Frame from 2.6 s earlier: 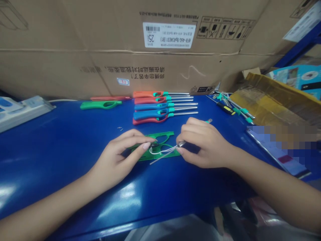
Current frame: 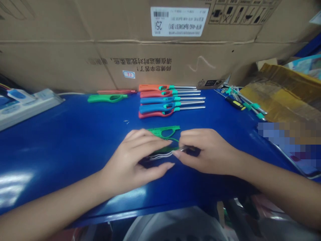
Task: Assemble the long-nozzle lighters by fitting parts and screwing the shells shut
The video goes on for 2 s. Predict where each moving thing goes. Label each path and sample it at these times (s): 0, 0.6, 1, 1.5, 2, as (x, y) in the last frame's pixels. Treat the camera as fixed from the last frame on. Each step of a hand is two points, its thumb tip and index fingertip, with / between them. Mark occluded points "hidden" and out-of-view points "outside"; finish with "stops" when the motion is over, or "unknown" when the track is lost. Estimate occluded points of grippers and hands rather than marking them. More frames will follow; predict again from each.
metal lighter nozzle with white wires and igniter: (177, 151) (185, 137) (186, 143) stops
left hand: (170, 163)/(172, 144) (156, 138)/(160, 135) (158, 145)/(162, 140) (159, 145)/(164, 142) (158, 147)/(162, 145)
right hand: (175, 153)/(188, 155) (186, 136)/(195, 138) (185, 145)/(197, 146) (185, 146)/(195, 145) (185, 147)/(195, 146)

